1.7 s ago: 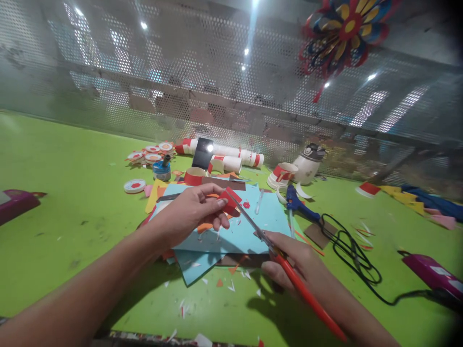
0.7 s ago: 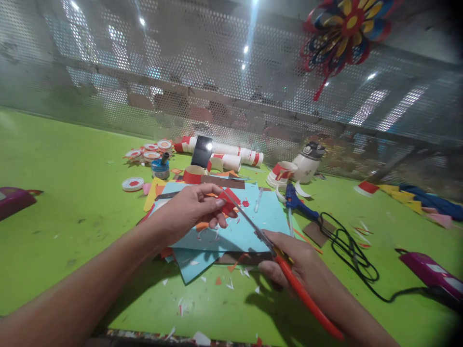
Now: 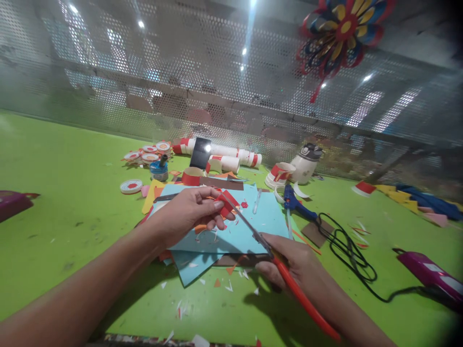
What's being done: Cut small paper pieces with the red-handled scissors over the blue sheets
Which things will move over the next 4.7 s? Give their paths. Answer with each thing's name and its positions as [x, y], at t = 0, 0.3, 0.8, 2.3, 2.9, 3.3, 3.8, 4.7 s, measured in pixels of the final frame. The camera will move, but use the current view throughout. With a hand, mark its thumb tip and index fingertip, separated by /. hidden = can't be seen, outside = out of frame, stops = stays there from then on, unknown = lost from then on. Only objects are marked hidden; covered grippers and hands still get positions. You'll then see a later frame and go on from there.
small red and white paper piece: [227, 201] [227, 202] [221, 213] [226, 201] [225, 202] [226, 201] [226, 201] [223, 204]
left hand: [228, 203]/[227, 208] [227, 204]/[224, 209] [225, 211]/[218, 215] [225, 202]/[224, 206] [225, 202]/[223, 206] [226, 201]/[223, 205] [226, 202]/[225, 207] [226, 203]/[222, 210]

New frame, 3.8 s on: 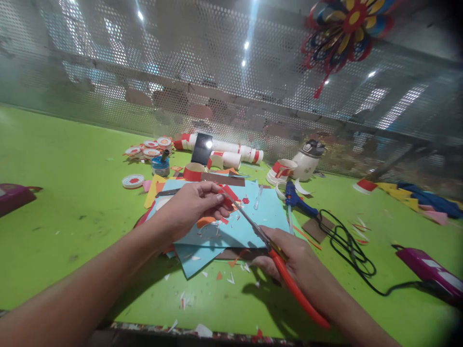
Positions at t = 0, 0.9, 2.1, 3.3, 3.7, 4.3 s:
red-handled scissors: [269, 245] [267, 246] [268, 226] [262, 225] [269, 224] [280, 201]
left hand: [229, 197]/[227, 202] [229, 198]/[225, 204] [206, 193]/[205, 196] unknown
right hand: [252, 256]/[252, 241] [252, 256]/[248, 241] [258, 230]/[262, 225] [253, 237]/[261, 233] [258, 228]/[262, 228] [258, 201]/[256, 196]

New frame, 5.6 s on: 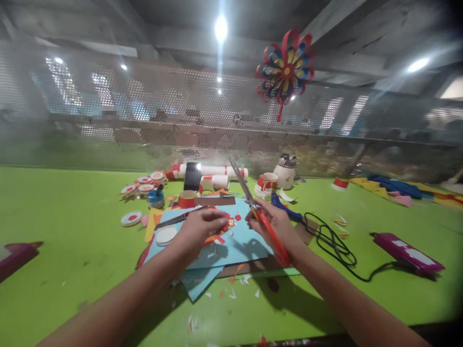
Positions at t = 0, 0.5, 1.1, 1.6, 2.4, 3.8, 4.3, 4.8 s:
red-handled scissors: [256, 210] [247, 240] [257, 228] [264, 224] [245, 239] [241, 245] stops
small red and white paper piece: [226, 223] [203, 199] [247, 243] [246, 236] [198, 189] [198, 193] stops
left hand: [229, 221]/[227, 219] [203, 195]/[201, 198] [243, 241]/[246, 243] [241, 234]/[245, 227] [198, 187]/[200, 191] [198, 190]/[197, 195] stops
right hand: [249, 222]/[244, 205] [236, 247]/[238, 245] [247, 239]/[252, 253] [250, 236]/[247, 225] [239, 247]/[235, 242] [230, 261]/[227, 251] [232, 260]/[227, 244] [232, 259]/[229, 246]

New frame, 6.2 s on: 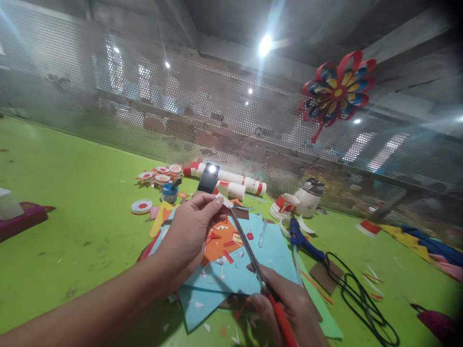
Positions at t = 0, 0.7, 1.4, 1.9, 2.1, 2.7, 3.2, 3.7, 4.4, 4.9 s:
red-handled scissors: [263, 283] [263, 279] [267, 283] [268, 283] [268, 283] [269, 285] [269, 286] [270, 286] [262, 302] [270, 279]
right hand: [253, 293]/[245, 278] [261, 295]/[245, 279] [265, 301]/[245, 281] [264, 307]/[248, 284] [262, 303]/[248, 281] [264, 303]/[245, 280] [264, 303]/[245, 280] [263, 303]/[244, 284] [251, 330]/[246, 323] [260, 293]/[251, 273]

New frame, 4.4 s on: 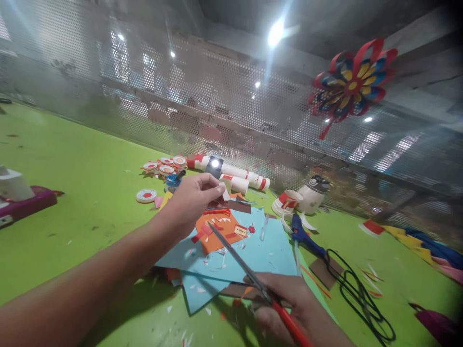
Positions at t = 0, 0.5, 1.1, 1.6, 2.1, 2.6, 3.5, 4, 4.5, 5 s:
red-handled scissors: [263, 290] [271, 269] [270, 270] [270, 270] [269, 270] [270, 271] [270, 270] [274, 276] stops
left hand: [233, 186]/[222, 193] [233, 188]/[229, 194] [235, 188]/[230, 193] [234, 188]/[232, 195] [232, 187]/[232, 194] [231, 188]/[230, 195] [232, 187]/[229, 193] [234, 191]/[229, 198] stops
right hand: [252, 314]/[246, 309] [261, 282]/[252, 263] [265, 283]/[248, 268] [265, 284]/[250, 264] [262, 285]/[247, 266] [263, 286]/[247, 278] [262, 286]/[248, 269] [269, 294]/[253, 272] [273, 299]/[248, 277] [274, 302]/[250, 274]

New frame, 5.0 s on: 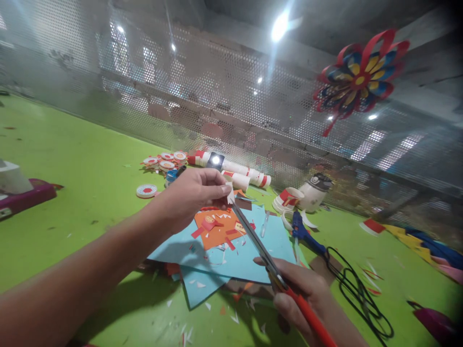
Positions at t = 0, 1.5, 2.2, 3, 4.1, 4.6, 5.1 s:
left hand: [237, 190]/[231, 195] [237, 191]/[231, 197] [233, 180]/[227, 188] [237, 183]/[231, 191] [236, 185]/[234, 191] stops
right hand: [275, 300]/[251, 271] [269, 290]/[250, 277] [263, 287]/[250, 268] [267, 281]/[247, 270] [263, 282]/[248, 267] [261, 283]/[247, 272] [259, 281]/[249, 271]

